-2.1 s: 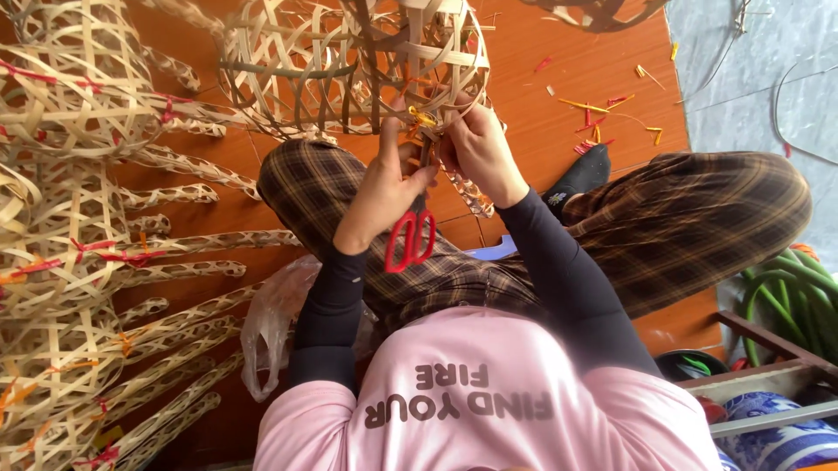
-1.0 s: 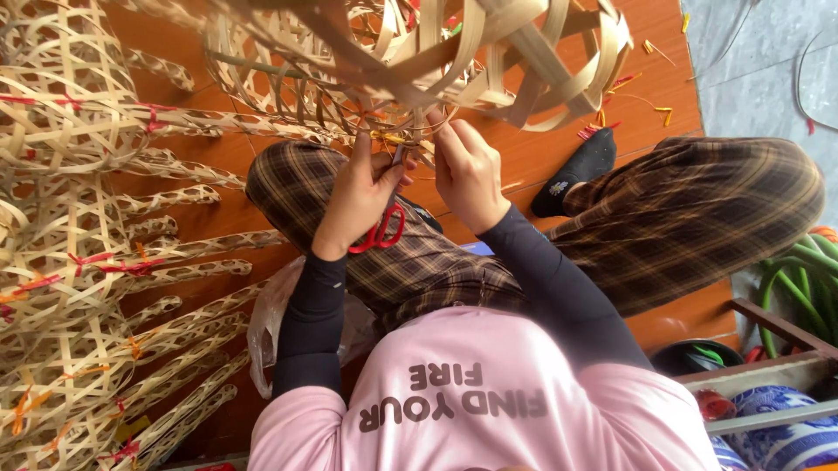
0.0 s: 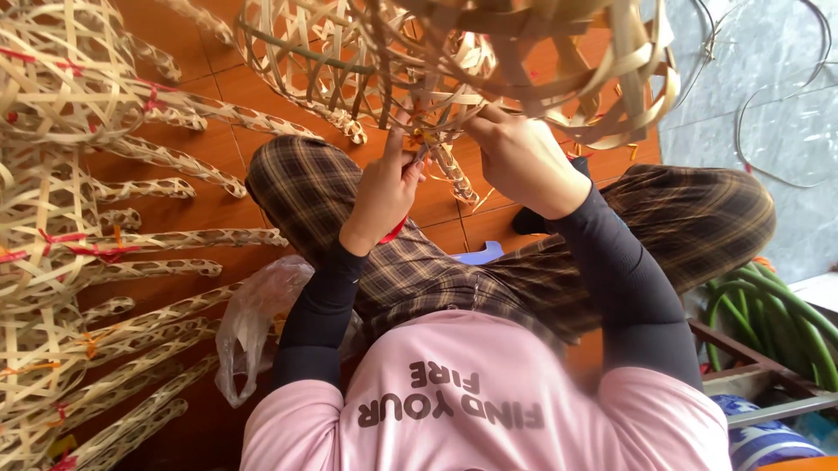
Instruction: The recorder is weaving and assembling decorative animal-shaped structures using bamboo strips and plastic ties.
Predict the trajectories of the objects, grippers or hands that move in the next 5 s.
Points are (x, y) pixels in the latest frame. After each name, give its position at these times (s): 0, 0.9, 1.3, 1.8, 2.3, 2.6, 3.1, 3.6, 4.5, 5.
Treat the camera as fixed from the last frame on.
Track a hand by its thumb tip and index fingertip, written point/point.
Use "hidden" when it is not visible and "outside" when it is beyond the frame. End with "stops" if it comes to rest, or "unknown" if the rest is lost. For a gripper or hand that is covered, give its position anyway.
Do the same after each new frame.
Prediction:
woven bamboo animal frame: (406, 63) (418, 76) (417, 87) (414, 94) (408, 100) (405, 100) (400, 95) (384, 93) (422, 44) (440, 13)
red-handled scissors: (405, 203) (416, 189) (418, 194) (418, 200) (416, 198) (415, 200) (415, 198) (411, 189) (410, 227) (484, 195)
left hand: (422, 163)/(404, 110) (406, 198)/(384, 154) (413, 218)/(402, 204) (414, 226)/(402, 208) (412, 226)/(404, 205) (410, 225)/(400, 205) (412, 226)/(399, 218) (405, 213)/(399, 205) (398, 250)/(399, 234) (473, 198)/(473, 197)
right hand: (493, 148)/(460, 124) (499, 140)/(476, 119) (487, 141)/(472, 128) (482, 138)/(467, 126) (488, 133)/(480, 129) (487, 133)/(472, 127) (479, 131)/(452, 108) (489, 109)/(488, 107) (527, 48)/(520, 50) (521, 97)/(517, 90)

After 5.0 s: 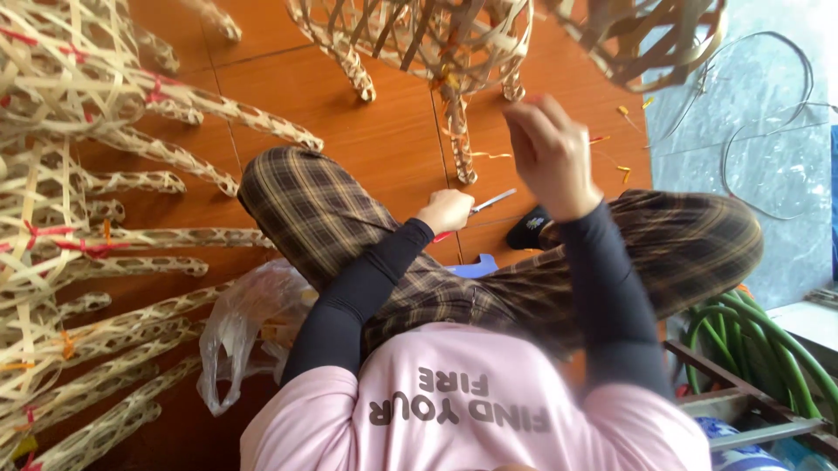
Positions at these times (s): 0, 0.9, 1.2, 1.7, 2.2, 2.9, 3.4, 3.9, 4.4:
woven bamboo animal frame: (439, 37) (431, 46) (434, 48) (428, 43) (439, 43) (443, 14) outside outside outside
red-handled scissors: (471, 211) (472, 229) stops
orange plastic tie strip: (474, 152) (436, 116) (445, 149) (438, 119) (444, 128) (469, 157) (516, 95) (534, 77) (585, 195)
left hand: (460, 214)/(461, 212) (424, 111)/(421, 103) (427, 111)/(427, 108) (437, 122)/(435, 105) (435, 114)/(432, 104) (473, 120)/(482, 100) (501, 104)/(515, 98) (520, 73)/(533, 59) (507, 77)/(501, 64)
right hand: (512, 118)/(508, 111) (444, 120)/(452, 89) (447, 111)/(429, 99) (445, 109)/(439, 90) (467, 113)/(470, 111) (480, 125)/(485, 120) (528, 90)/(519, 58) (524, 98)/(526, 81) (520, 92)/(520, 76)

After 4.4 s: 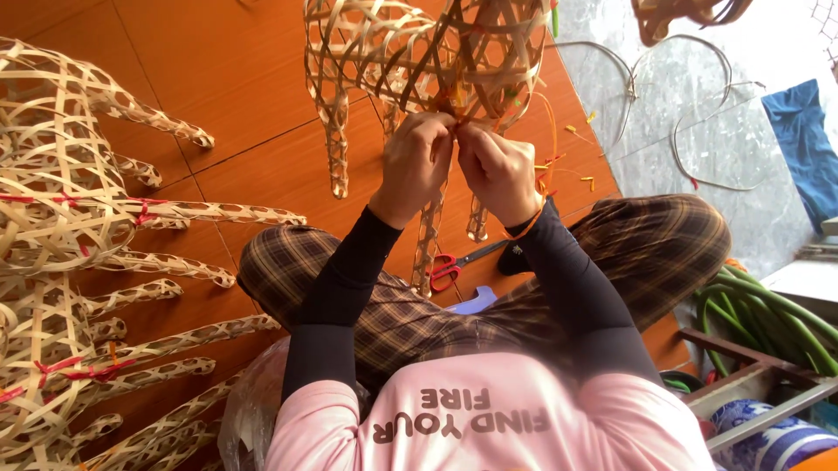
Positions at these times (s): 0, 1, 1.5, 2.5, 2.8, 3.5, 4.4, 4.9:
woven bamboo animal frame: (439, 59) (420, 78) (418, 86) (410, 82) (420, 84) (402, 91) (393, 84) (403, 82)
orange plastic tie strip: (537, 209) (593, 243) (462, 159) (435, 210) (434, 222) (448, 198) (425, 242) (440, 164)
left hand: (451, 129)/(443, 122) (446, 152)/(442, 156) (449, 160)/(446, 161) (454, 156)/(451, 148) (457, 160)/(457, 152) (438, 155)/(438, 150) (434, 136)/(419, 129) (439, 166)/(437, 159)
right hand: (465, 138)/(461, 127) (491, 120)/(506, 132) (474, 161)/(486, 160) (479, 252)/(453, 234) (468, 161)/(465, 141) (470, 159)/(462, 151) (447, 139)/(430, 121) (451, 125)/(449, 113)

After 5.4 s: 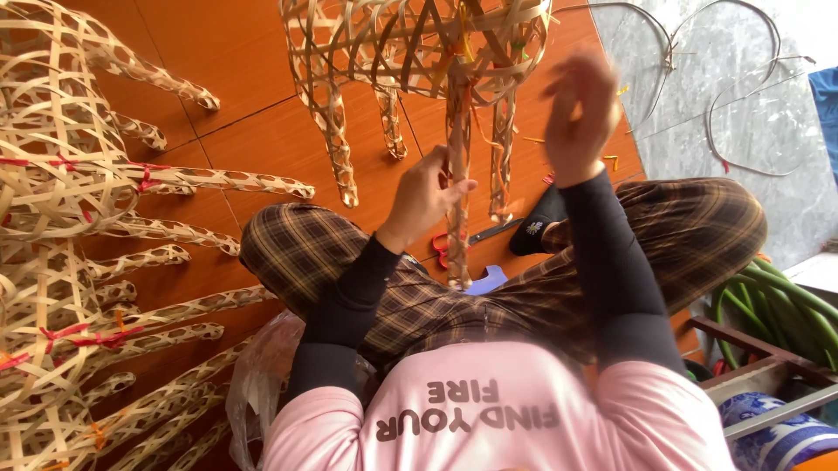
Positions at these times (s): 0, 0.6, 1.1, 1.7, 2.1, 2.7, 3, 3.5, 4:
woven bamboo animal frame: (426, 46) (431, 100) (464, 110) (469, 113) (447, 72) (432, 7) (427, 11) (422, 30) (429, 80)
red-handled scissors: (470, 241) (470, 241) (470, 241) (470, 241) (447, 239) (454, 248) (455, 225) (201, 278) (162, 217)
orange plastic tie strip: (490, 141) (490, 141) (490, 141) (490, 141) (428, 168) (418, 199) (384, 205) (383, 203) (421, 219)
left hand: (476, 182)/(456, 175) (385, 134)/(379, 112) (394, 112)/(391, 93) (389, 126)/(381, 96) (409, 148)/(400, 135) (388, 116)/(390, 131) (374, 116)/(380, 105) (372, 118)/(384, 107) (372, 128)/(384, 120)
right hand: (550, 82)/(555, 55) (482, 116)/(481, 94) (459, 141)/(460, 106) (466, 231)/(454, 211) (440, 248)/(435, 250) (475, 218)/(483, 221) (489, 198)/(487, 203) (456, 209)/(446, 210) (436, 185)/(430, 192)

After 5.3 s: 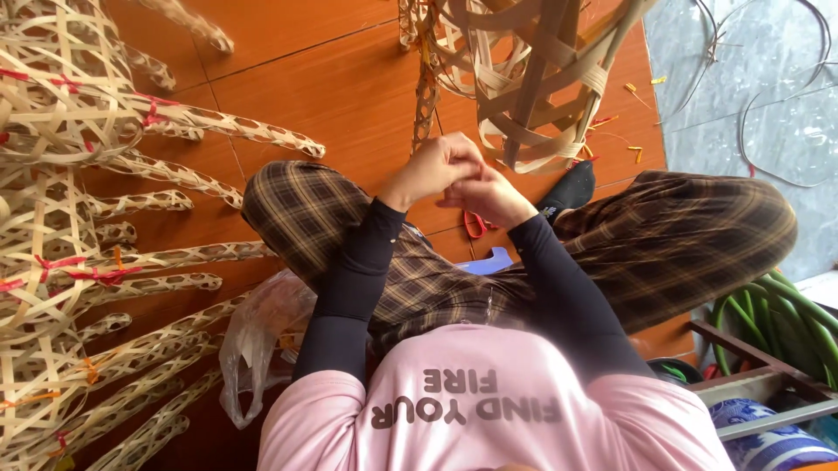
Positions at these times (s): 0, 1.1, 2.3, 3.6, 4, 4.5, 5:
woven bamboo animal frame: (504, 52) (504, 52) (504, 52) (483, 67) (485, 71) (499, 34) (506, 33)
red-handled scissors: (478, 220) (483, 191) (489, 162) (499, 168) stops
orange plastic tie strip: (477, 167) (470, 135) (470, 165) hidden hidden hidden hidden
left hand: (477, 168)/(479, 167) (471, 110)/(473, 113) (469, 167)/(472, 161) (428, 80)/(414, 59) (486, 155)/(478, 152) (458, 90)/(478, 81) (472, 71)/(484, 63)
right hand: (461, 183)/(448, 163) (473, 189)/(482, 189) (469, 169)/(455, 144) (545, 89)/(539, 80) (518, 145)/(514, 138) (545, 84)/(545, 86) (554, 77)/(553, 79)

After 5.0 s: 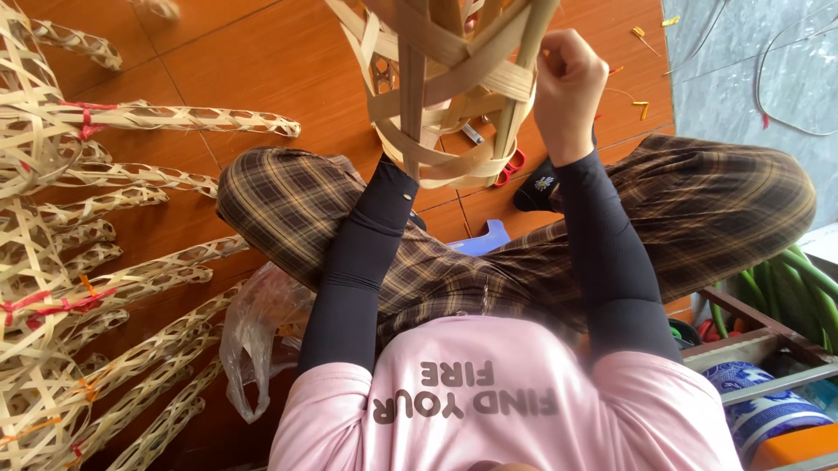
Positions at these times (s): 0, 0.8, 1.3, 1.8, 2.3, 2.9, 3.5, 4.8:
woven bamboo animal frame: (439, 59) (350, 30) (345, 23) (333, 29) (338, 31) (380, 32) outside outside
orange plastic tie strip: hidden (440, 57) (487, 68) (483, 68) (491, 74) (469, 59) (476, 209) (421, 183)
left hand: (442, 50)/(456, 38) (432, 67)/(433, 53) (401, 59)/(415, 18) (406, 66)/(413, 18) (413, 61)/(411, 31) (449, 91)/(451, 86) (463, 59)/(474, 47) (520, 32)/(506, 29)
right hand: (537, 48)/(536, 51) (447, 49)/(445, 42) (421, 83)/(427, 84) (420, 42)/(411, 37) (428, 55)/(421, 41) (471, 67)/(476, 67) (490, 57)/(487, 30) (527, 48)/(530, 41)

